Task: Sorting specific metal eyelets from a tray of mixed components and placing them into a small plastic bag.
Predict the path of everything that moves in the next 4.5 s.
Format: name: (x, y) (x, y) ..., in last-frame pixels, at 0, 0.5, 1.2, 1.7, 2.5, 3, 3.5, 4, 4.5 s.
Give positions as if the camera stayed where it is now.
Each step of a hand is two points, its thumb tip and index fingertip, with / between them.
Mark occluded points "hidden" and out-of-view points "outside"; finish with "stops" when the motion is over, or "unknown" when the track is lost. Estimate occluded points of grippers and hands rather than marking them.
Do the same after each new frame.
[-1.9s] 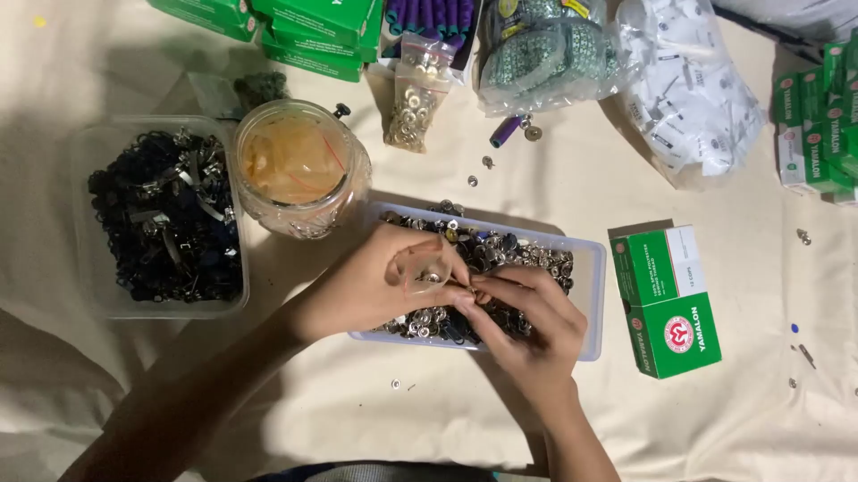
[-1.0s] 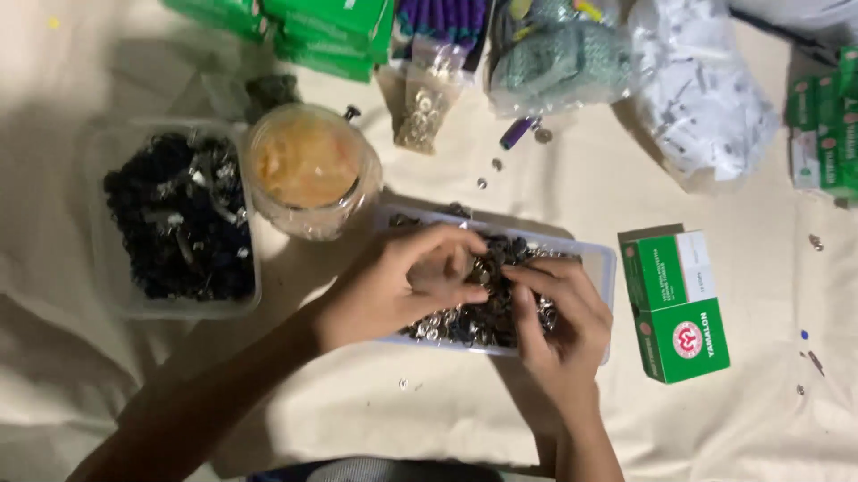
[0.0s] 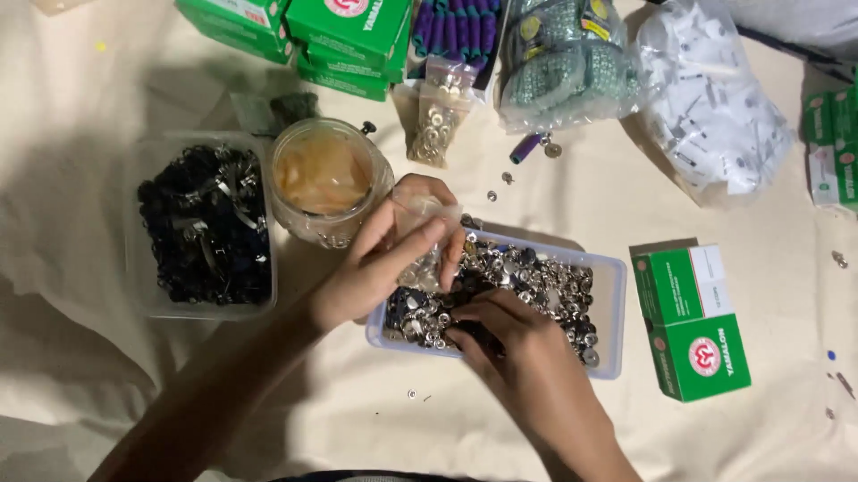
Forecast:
small clear plastic bag: (422, 241) (462, 277) (444, 232) (448, 266) (449, 278) (454, 285) (428, 236) (455, 259) (456, 263)
small metal eyelet: hidden hidden hidden (494, 280) (491, 294) (507, 296) hidden hidden hidden
left hand: (439, 227)/(454, 209) (480, 302)/(500, 241) (454, 239)/(470, 210) (469, 287)/(482, 242) (476, 303)/(473, 222) (476, 313)/(484, 243) (451, 242)/(463, 268) (462, 276)/(475, 235) (467, 287)/(479, 237)
right hand: (448, 336)/(450, 320) (528, 282)/(546, 280) (462, 305)/(459, 283) (503, 288)/(502, 283) (483, 302)/(500, 297) (512, 303)/(537, 314) (566, 270)/(533, 240) (500, 305)/(506, 280) (504, 299)/(503, 282)

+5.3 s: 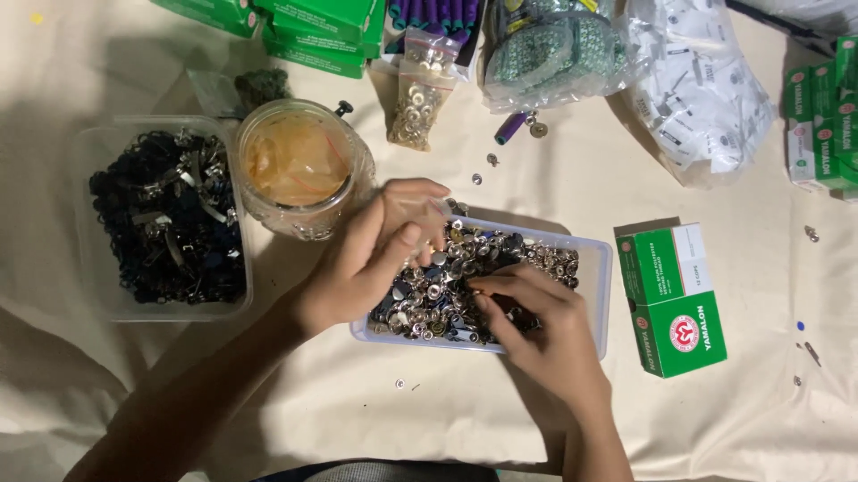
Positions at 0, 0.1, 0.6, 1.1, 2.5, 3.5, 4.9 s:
small clear plastic bag: (417, 225) (414, 219) hidden hidden (481, 266) (462, 240) (453, 226)
right hand: (481, 299)/(471, 286) (479, 299)/(468, 286) (484, 280)/(472, 278) (484, 272)/(479, 267) (516, 271)/(518, 264) (485, 262)/(487, 262) (517, 260)/(517, 254)

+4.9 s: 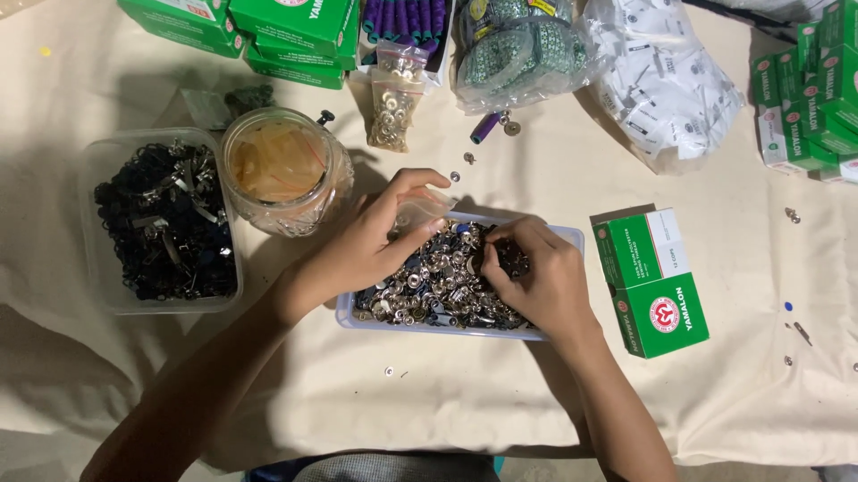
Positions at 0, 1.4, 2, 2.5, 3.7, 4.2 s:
small clear plastic bag: (418, 214) (431, 214) (434, 214) (427, 218) (444, 224) (428, 243)
left hand: (436, 223)/(449, 182) (432, 218)/(456, 196) (418, 213)/(456, 190) (430, 231)/(455, 200) (431, 226)/(463, 198) (452, 289)/(455, 214)
right hand: (487, 247)/(487, 241) (461, 285)/(459, 274) (463, 275)/(463, 273) (462, 278)/(463, 270) (459, 281)/(477, 252) (482, 270)/(480, 257)

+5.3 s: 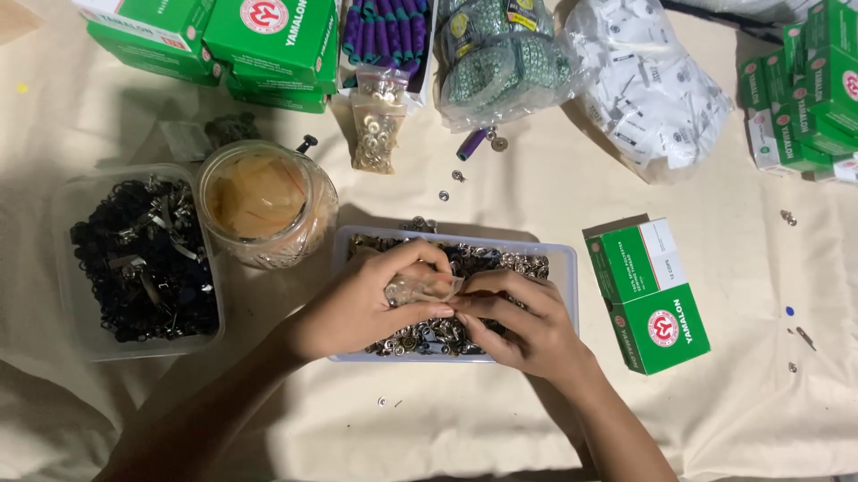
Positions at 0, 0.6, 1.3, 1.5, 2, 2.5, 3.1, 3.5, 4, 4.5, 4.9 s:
small clear plastic bag: (421, 288) (424, 297) (431, 301) (423, 310) (424, 253) (418, 259) (413, 247) (421, 264) (415, 272) (410, 276) (414, 263)
small metal eyelet: hidden hidden (488, 307) (460, 310) hidden hidden hidden hidden hidden hidden hidden
left hand: (446, 315)/(457, 274) (445, 319)/(468, 250) (450, 324)/(475, 270) (449, 322)/(471, 288) (418, 266)/(433, 230) (423, 257)/(451, 234) (419, 260)/(431, 234) (431, 274)/(439, 252) (427, 280)/(425, 267) (424, 293)/(430, 249) (415, 275)/(432, 243)
right hand: (463, 308)/(456, 311) (458, 316)/(458, 306) (500, 308)/(500, 301) (477, 312)/(469, 306) (451, 292)/(451, 288) (447, 315)/(438, 294) (480, 279)/(475, 268) (459, 300)/(454, 284) (467, 325)/(471, 284) (451, 320)/(470, 291) (460, 309)/(466, 296)

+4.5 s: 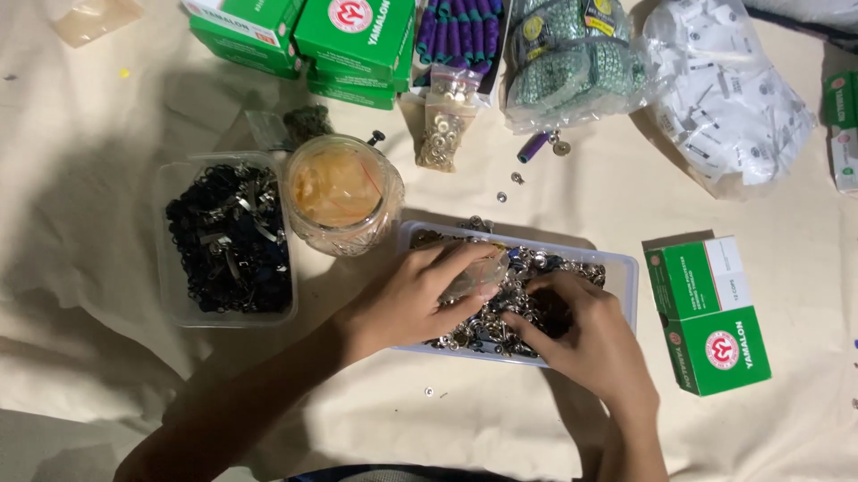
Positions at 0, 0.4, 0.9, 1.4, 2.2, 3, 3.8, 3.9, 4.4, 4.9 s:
small clear plastic bag: (476, 273) (482, 262) (473, 262) (455, 244) (449, 242) (485, 283) (433, 249) (437, 247) (452, 246) (456, 258)
left hand: (489, 291)/(498, 249) (483, 273)/(500, 243) (483, 279)/(501, 237) (463, 256)/(475, 216) (459, 257)/(470, 204) (499, 309)/(512, 254) (453, 282)/(451, 216) (441, 272)/(453, 222) (457, 261)/(462, 222) (479, 283)/(489, 225)
right hand: (509, 320)/(528, 293) (519, 310)/(524, 297) (529, 303)/(522, 284) (482, 311)/(482, 262) (501, 284)/(497, 259) (521, 279)/(536, 281) (471, 297)/(470, 281) (476, 290)/(472, 279) (497, 277)/(489, 269) (490, 285)/(496, 286)

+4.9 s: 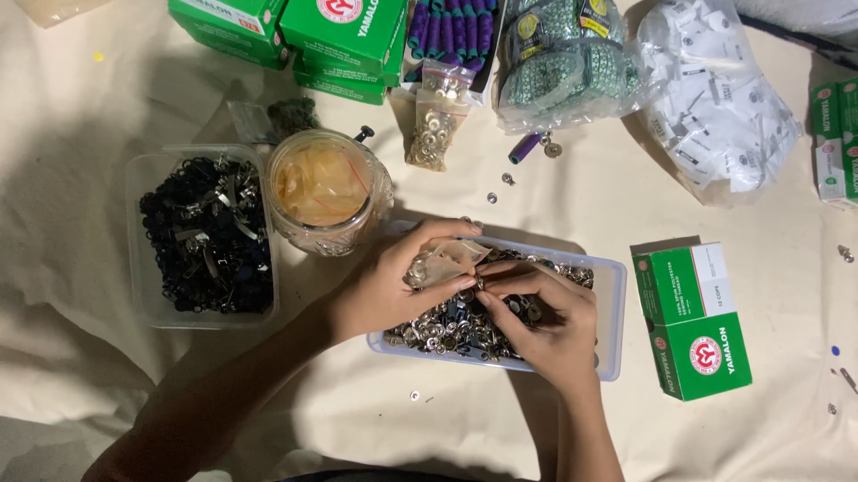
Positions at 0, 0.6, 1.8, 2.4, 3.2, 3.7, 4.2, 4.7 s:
small clear plastic bag: (444, 262) (446, 268) (435, 240) (436, 244) (439, 256) (440, 274) (456, 290) (396, 242)
small metal eyelet: hidden hidden hidden hidden (494, 269) (483, 277) (483, 296) hidden
left hand: (467, 288)/(479, 229) (471, 296)/(480, 251) (434, 255)/(455, 221) (442, 257)/(458, 221) (470, 285)/(476, 219) (468, 286)/(479, 251) (480, 312)/(485, 276) (389, 253)/(424, 197)
right hand: (478, 290)/(484, 291) (479, 293)/(483, 279) (479, 276)/(476, 268) (481, 268)/(476, 262) (488, 276)/(496, 264) (479, 283)/(489, 270) (484, 302)/(492, 300) (429, 299)/(431, 271)

